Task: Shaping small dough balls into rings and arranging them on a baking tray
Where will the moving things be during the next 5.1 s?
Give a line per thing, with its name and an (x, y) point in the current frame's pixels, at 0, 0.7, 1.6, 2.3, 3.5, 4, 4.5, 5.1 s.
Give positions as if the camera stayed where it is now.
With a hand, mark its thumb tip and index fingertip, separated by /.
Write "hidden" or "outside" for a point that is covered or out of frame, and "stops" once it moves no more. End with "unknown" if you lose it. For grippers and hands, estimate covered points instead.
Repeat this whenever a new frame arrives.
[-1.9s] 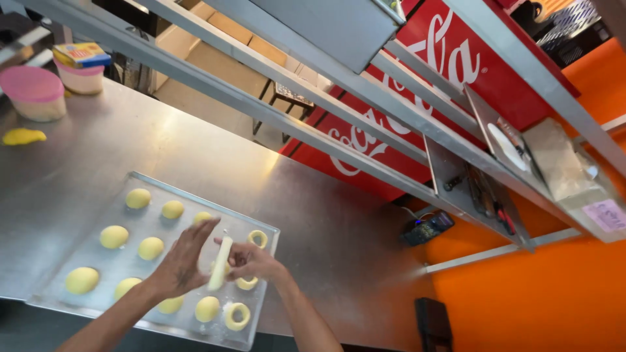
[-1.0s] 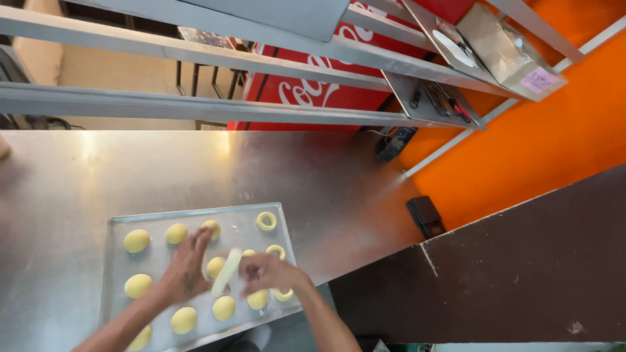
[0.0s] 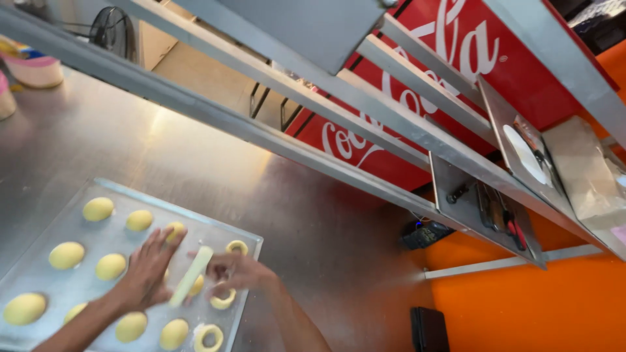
pale yellow dough piece: (191, 277) (223, 205) (220, 234) (221, 228) (215, 231) (205, 225) stops
pale yellow dough piece: (196, 285) (196, 285) (196, 285) (196, 285) (196, 285) (196, 285) (202, 271) (196, 272)
left hand: (190, 302)/(180, 233) (231, 223)/(244, 211) (215, 225)/(227, 223) (213, 237)/(218, 233) (205, 228)/(204, 231) (133, 269)/(142, 255) (138, 257)/(145, 254) (147, 258)/(148, 261)
right hand: (208, 296)/(217, 281) (264, 314)/(279, 304) (296, 310)/(304, 298) outside/(266, 346) (203, 324)/(210, 308) (194, 281)/(195, 266) (195, 278)/(196, 267) (201, 289)/(194, 276)

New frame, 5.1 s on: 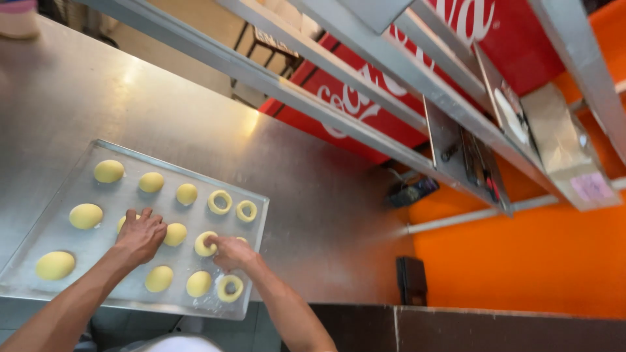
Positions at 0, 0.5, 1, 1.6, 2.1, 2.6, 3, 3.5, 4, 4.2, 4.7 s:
pale yellow dough piece: (205, 244) (208, 236) (215, 251) (252, 261) (240, 257) (241, 265) (246, 263) (240, 261) (252, 275) (255, 276) (251, 253)
left hand: (158, 234)/(158, 235) (152, 235)/(155, 233) (198, 259)/(209, 234) (250, 272)/(256, 267) (240, 268)/(256, 248) (239, 261)/(245, 258) (249, 270)/(242, 251) (235, 264)/(251, 255) (261, 275)/(261, 266) (262, 282)/(259, 267) (245, 251)/(248, 248)
right hand: (219, 260)/(210, 248) (209, 257)/(210, 242) (210, 256)/(206, 245) (262, 266)/(255, 259) (242, 284)/(241, 261) (228, 272)/(235, 263) (250, 277)/(257, 269) (231, 290)/(234, 284) (262, 288)/(259, 269) (269, 306)/(264, 273) (259, 264)/(255, 261)

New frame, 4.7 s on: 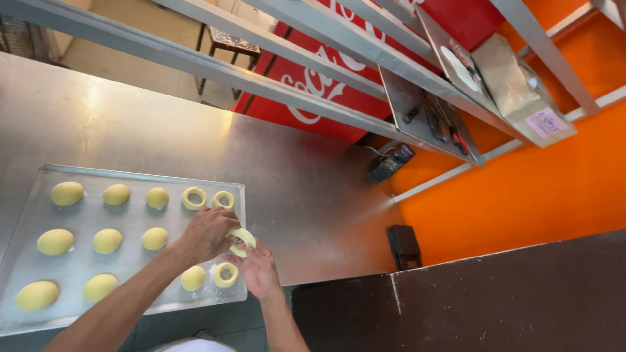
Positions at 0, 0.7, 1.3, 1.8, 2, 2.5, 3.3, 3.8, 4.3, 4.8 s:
pale yellow dough piece: (242, 242) (236, 252) (253, 248) (234, 258) (215, 271) (191, 274) (166, 288) (200, 266) (186, 261) (176, 255)
left hand: (232, 238)/(235, 235) (223, 248)/(248, 239) (242, 243)/(247, 232) (230, 264)/(236, 219) (222, 257)/(210, 201) (198, 292)/(184, 229) (163, 269)/(170, 202) (209, 280)/(182, 218) (195, 252)/(171, 187) (170, 267)/(177, 199)
right hand: (247, 246)/(242, 244) (238, 250)/(229, 239) (255, 256)/(245, 256) (240, 294)/(239, 273) (226, 334)/(228, 319) (193, 298)/(178, 256) outside/(160, 336) (209, 287)/(184, 261) (207, 316)/(203, 301) (183, 271)/(167, 236)

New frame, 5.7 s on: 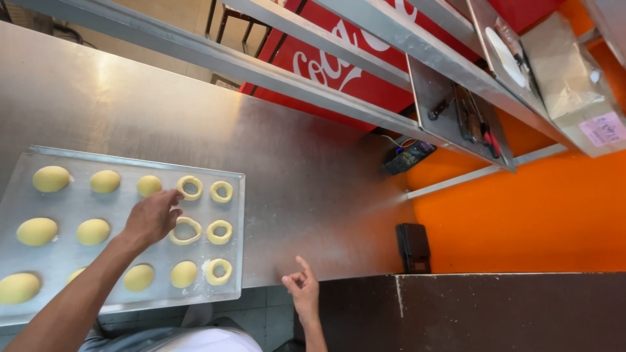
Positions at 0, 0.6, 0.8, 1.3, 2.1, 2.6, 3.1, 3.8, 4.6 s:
pale yellow dough piece: (184, 274) (184, 274) (184, 274) (184, 274) (184, 274) (185, 268) (181, 267) (185, 255) (199, 293)
left hand: (178, 211)/(181, 198) (180, 219)/(183, 209) (176, 219)/(185, 202) (177, 237)/(178, 229) (128, 301)/(139, 276) (115, 317)/(120, 306) (132, 316)/(130, 318) (129, 313)/(126, 310) (183, 310)/(190, 305)
right hand: (284, 277)/(298, 257) (224, 328)/(243, 311) (224, 334)/(244, 316) (256, 268)/(261, 250) (175, 291)/(178, 271) (176, 290)/(177, 268) (180, 299)/(177, 274) (173, 283)/(178, 272) (201, 293)/(189, 297)

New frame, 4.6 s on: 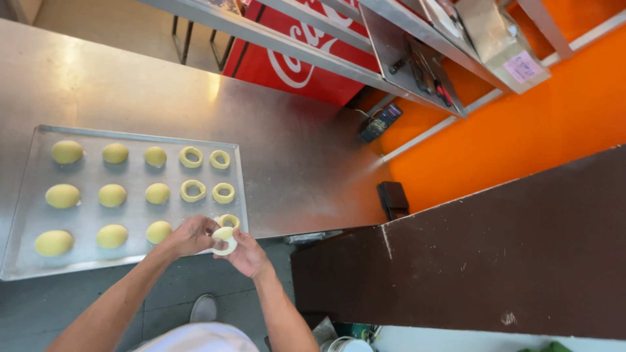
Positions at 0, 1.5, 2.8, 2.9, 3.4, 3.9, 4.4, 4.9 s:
pale yellow dough piece: (224, 241) (187, 229) (189, 233) (198, 228) (241, 244) (269, 240) (275, 220) (259, 216)
left hand: (218, 244)/(222, 242) (176, 230)/(186, 219) (173, 234)/(189, 225) (184, 234)/(192, 222) (235, 249)/(240, 234) (271, 238)/(264, 235) (283, 213)/(284, 197) (251, 211)/(255, 210)
right hand: (233, 226)/(222, 231) (180, 254)/(174, 238) (175, 253)/(173, 240) (193, 243)/(187, 234) (248, 248)/(245, 254) (283, 239)/(279, 246) (282, 233)/(264, 208) (264, 220)/(260, 223)

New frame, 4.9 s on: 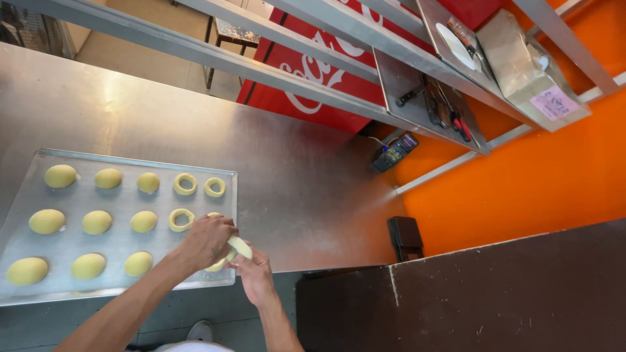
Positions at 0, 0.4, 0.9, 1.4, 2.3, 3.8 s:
pale yellow dough piece: (239, 247) (221, 252) (171, 270) (149, 267) (98, 304) (138, 299)
left hand: (230, 241)/(235, 240) (207, 253)/(225, 238) (166, 270)/(166, 266) (153, 256)/(172, 212) (123, 281)/(110, 217) (149, 309)/(130, 237)
right hand: (237, 255)/(232, 258) (219, 265)/(215, 237) (163, 279)/(157, 289) (125, 328)/(124, 297) outside (145, 321)/(145, 313)

